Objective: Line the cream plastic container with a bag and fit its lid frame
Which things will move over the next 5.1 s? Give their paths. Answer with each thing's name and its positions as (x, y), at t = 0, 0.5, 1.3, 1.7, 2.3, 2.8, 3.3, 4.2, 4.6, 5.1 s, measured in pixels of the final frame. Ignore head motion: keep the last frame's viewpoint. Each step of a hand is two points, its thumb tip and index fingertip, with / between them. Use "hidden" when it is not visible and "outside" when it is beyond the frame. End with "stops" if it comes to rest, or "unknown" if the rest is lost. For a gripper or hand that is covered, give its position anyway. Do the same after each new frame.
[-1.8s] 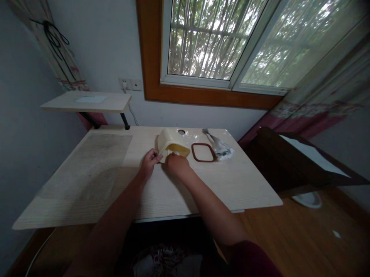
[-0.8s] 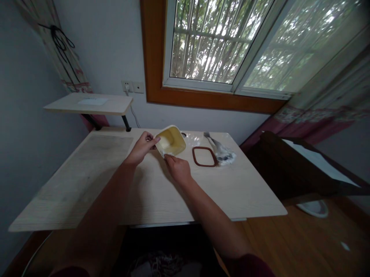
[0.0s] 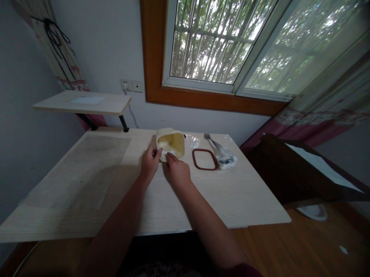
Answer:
white tissue: (166, 153) (167, 155) (168, 156) (174, 155) (169, 156) (169, 156) (170, 157) (174, 157) (169, 158) (169, 158)

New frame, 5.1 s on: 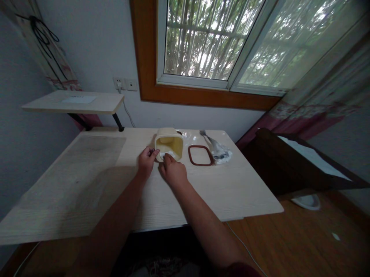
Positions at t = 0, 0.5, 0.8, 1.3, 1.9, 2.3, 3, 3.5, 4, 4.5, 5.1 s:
right hand: (163, 165)/(164, 156) (154, 170)/(155, 155) (156, 170)/(156, 155) (156, 169)/(157, 156) (159, 169)/(162, 158) (162, 166)/(164, 157) (163, 165)/(164, 157) (165, 163)/(166, 157) (156, 170)/(157, 158) (165, 163)/(167, 155) (162, 165)/(162, 160)

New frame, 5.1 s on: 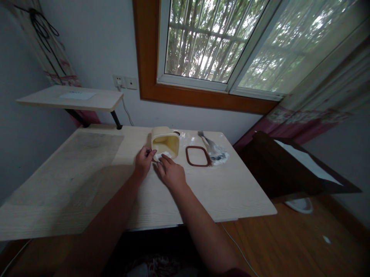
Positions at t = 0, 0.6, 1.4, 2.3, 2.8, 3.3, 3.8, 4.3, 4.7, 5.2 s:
left hand: (155, 150)/(152, 153) (157, 151)/(153, 154) (157, 151)/(153, 155) (158, 152)/(154, 154) (158, 152)/(153, 154) (158, 152)/(154, 155) (160, 153)/(156, 156) stops
right hand: (159, 164)/(159, 159) (157, 165)/(160, 160) (156, 166)/(159, 158) (158, 166)/(158, 159) (160, 162)/(157, 160) (161, 163)/(158, 161) (161, 157)/(163, 159) (161, 152)/(163, 151) (164, 148)/(167, 149) (164, 151)/(166, 152)

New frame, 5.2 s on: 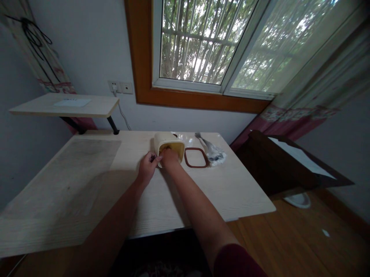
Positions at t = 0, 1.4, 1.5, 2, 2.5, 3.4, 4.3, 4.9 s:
right hand: (162, 154)/(164, 155) (163, 176)/(161, 161) (165, 175)/(162, 161) (168, 174)/(168, 161) (164, 167)/(163, 165) (160, 155)/(164, 152) (166, 161)/(168, 161) (174, 174)/(173, 164)

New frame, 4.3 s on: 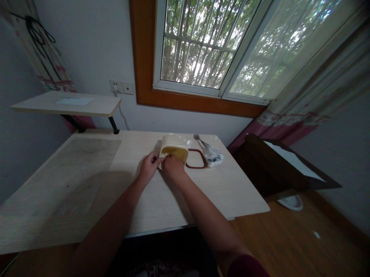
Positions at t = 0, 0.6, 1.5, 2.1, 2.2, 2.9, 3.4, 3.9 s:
cream plastic container: (174, 151) (174, 152) (174, 153) (166, 149) (164, 148) stops
white tissue: hidden (171, 162) (167, 164) (162, 159) (159, 159) (164, 156) (164, 159) (162, 159)
left hand: (162, 158)/(157, 161) (162, 160)/(158, 162) (163, 160)/(158, 162) (155, 156)/(151, 159) stops
right hand: (166, 161)/(168, 161) (173, 174)/(173, 164) (163, 179)/(163, 164) (161, 169)/(157, 161) (159, 168)/(155, 160) (160, 166)/(162, 159) (161, 168)/(161, 161) (161, 169)/(160, 161)

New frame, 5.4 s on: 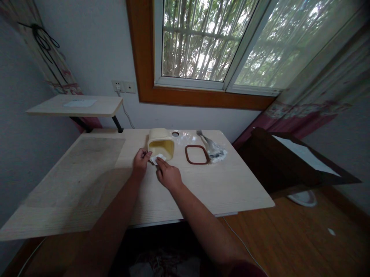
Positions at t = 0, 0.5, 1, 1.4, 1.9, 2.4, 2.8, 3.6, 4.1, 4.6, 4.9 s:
white tissue: (157, 158) (158, 158) (159, 157) (159, 156) (163, 156) (159, 156) (158, 157) (157, 159) (158, 160) (162, 159) (166, 160)
right hand: (160, 171)/(156, 160) (160, 172)/(157, 160) (161, 172)/(158, 159) (159, 171)/(157, 157) (164, 170)/(162, 157) (161, 170)/(159, 157) (164, 167)/(159, 158) (160, 166)/(157, 160) (161, 167)/(157, 161) (165, 169)/(162, 160) (169, 170)/(166, 161)

